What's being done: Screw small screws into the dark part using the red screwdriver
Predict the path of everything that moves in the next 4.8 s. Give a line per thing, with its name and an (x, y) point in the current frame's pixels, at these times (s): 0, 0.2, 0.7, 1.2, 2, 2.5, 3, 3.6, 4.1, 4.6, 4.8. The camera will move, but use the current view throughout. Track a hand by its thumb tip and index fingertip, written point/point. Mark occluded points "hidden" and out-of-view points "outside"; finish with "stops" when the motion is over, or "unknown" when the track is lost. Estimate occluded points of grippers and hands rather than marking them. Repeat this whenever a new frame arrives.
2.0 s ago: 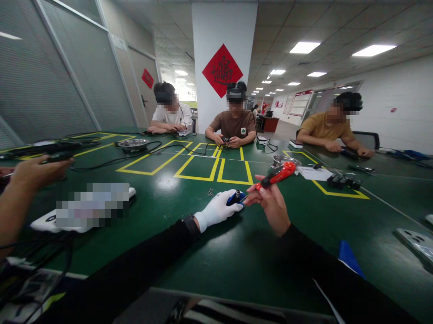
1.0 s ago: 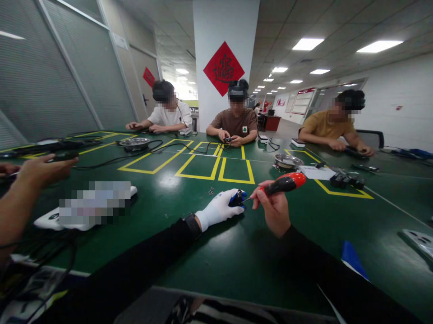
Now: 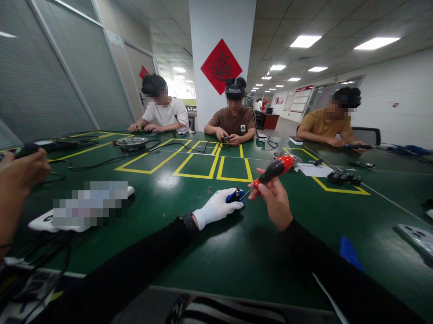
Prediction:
red and black screwdriver: (268, 175) (276, 183) (279, 183) (285, 178) (275, 185) (282, 180) (263, 184) (245, 189) stops
left hand: (244, 204)/(241, 201) (243, 204)/(241, 201) (242, 204)/(241, 200) (243, 208)/(242, 184) (240, 207)/(240, 182) (206, 174)/(201, 161) (210, 181)/(206, 175) (212, 184)/(210, 178) (212, 184)/(209, 177) (212, 181)/(211, 179) (210, 178)/(210, 181)
right hand: (260, 185)/(260, 174) (255, 187)/(262, 183) (258, 185)/(262, 181) (286, 174)/(278, 177) (274, 181)/(270, 189) (285, 174)/(282, 174) (261, 182)/(258, 180) (248, 194)/(249, 186) stops

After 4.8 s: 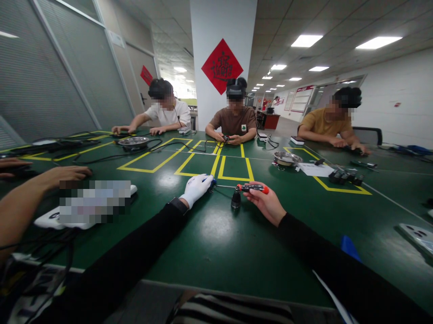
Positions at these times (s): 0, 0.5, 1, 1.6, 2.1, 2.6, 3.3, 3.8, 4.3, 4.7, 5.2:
red and black screwdriver: (248, 187) (248, 187) (249, 186) (254, 186) (254, 185) (256, 183) (256, 183) (250, 197) (241, 190) stops
left hand: (212, 177)/(211, 180) (215, 185)/(215, 183) (214, 184)/(214, 184) (215, 185)/(215, 185) (213, 175)/(213, 178) (216, 174)/(218, 175) (218, 176)/(220, 178) (224, 178)/(228, 183) (239, 199)/(237, 205) (232, 192)/(233, 188) (239, 209)/(241, 193)
right hand: (251, 190)/(252, 184) (253, 190)/(252, 184) (254, 189)/(253, 183) (259, 188)/(259, 182) (260, 187)/(260, 182) (264, 185)/(263, 180) (257, 191)/(261, 186) (248, 198)/(248, 199) (246, 203)/(240, 201) (248, 196)/(245, 195) (242, 202)/(242, 203)

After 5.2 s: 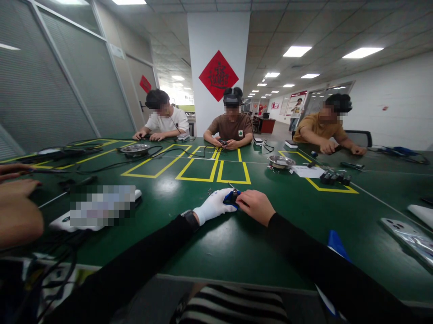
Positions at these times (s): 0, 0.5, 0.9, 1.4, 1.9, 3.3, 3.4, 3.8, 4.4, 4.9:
left hand: (236, 210)/(238, 195) (235, 210)/(237, 194) (235, 210)/(237, 195) (236, 209)/(237, 195) (236, 209)/(237, 196) (236, 209)/(238, 196) (236, 209)/(237, 196) (236, 209)/(237, 197) (218, 181)/(219, 168) (218, 190)/(211, 176)
right hand: (239, 203)/(238, 203) (238, 202)/(239, 203) (239, 203)/(239, 204) (239, 202)/(238, 203) (239, 201)/(238, 203) (240, 202)/(238, 203) (240, 203)/(238, 203) (239, 203)/(237, 203) (248, 191)/(247, 193) (248, 191)/(248, 194)

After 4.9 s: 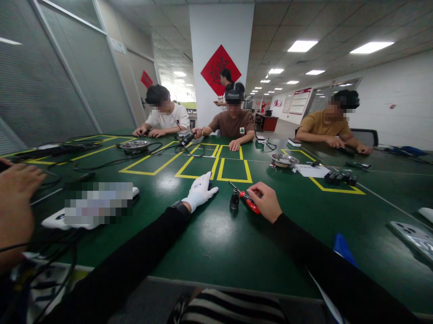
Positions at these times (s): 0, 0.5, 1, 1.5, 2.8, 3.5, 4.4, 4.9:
red and black screwdriver: (247, 200) (250, 189) (275, 181) (266, 179) (268, 185) (264, 175) (270, 179) (270, 179)
left hand: (218, 188)/(211, 173) (205, 170)/(208, 165) (242, 202)/(237, 179) (244, 210)/(245, 196) (243, 212)/(242, 203) (244, 207)/(243, 206) (233, 191)/(234, 175) (244, 211)/(244, 196)
right hand: (250, 191)/(249, 194) (250, 194)/(255, 190) (285, 168)/(277, 175) (267, 174)/(262, 176) (256, 194)/(253, 190) (255, 185)/(252, 177) (256, 185)/(256, 182) (257, 185)/(256, 182)

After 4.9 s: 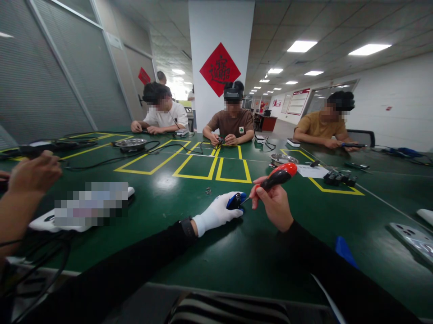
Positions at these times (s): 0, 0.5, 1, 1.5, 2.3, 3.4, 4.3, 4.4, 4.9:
red and black screwdriver: (271, 180) (269, 175) (266, 175) (269, 175) (267, 178) (269, 183) (277, 179) (275, 177) (288, 186)
left hand: (244, 212)/(244, 196) (243, 210)/(242, 205) (243, 212)/(244, 202) (243, 211)/(244, 205) (242, 214)/(243, 206) (243, 209)/(241, 206) (243, 209)/(243, 203) (242, 208)/(243, 203) (243, 208)/(244, 199)
right hand: (258, 186)/(257, 183) (257, 187)/(256, 181) (255, 189)/(254, 177) (257, 188)/(259, 178) (256, 192)/(255, 182) (253, 191)/(259, 187) (265, 184)/(265, 173) (264, 185)/(262, 174) (289, 175)/(276, 180)

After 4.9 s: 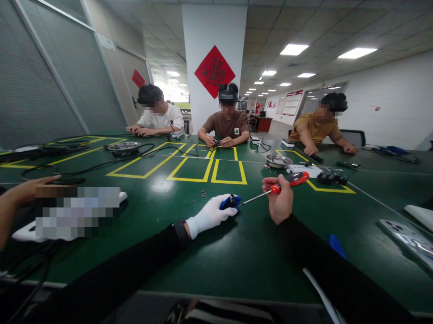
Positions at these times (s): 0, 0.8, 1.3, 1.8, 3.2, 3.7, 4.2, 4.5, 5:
red and black screwdriver: (281, 186) (273, 192) (267, 195) (256, 190) (260, 189) (261, 189) (260, 190) (267, 189) (274, 189)
small dark part: (231, 202) (213, 186) (164, 168) (173, 171) hidden (179, 168) (181, 159) (213, 179) hidden
left hand: (237, 210)/(238, 201) (218, 187)/(218, 190) (170, 170)/(166, 174) (175, 176)/(174, 168) unknown
right hand: (282, 176)/(269, 181) (276, 183)/(270, 187) (268, 184)/(264, 189) (253, 182)/(250, 191) (258, 181)/(255, 190) (258, 181)/(255, 190) (259, 181)/(255, 190) (266, 180)/(264, 190) (272, 180)/(272, 191)

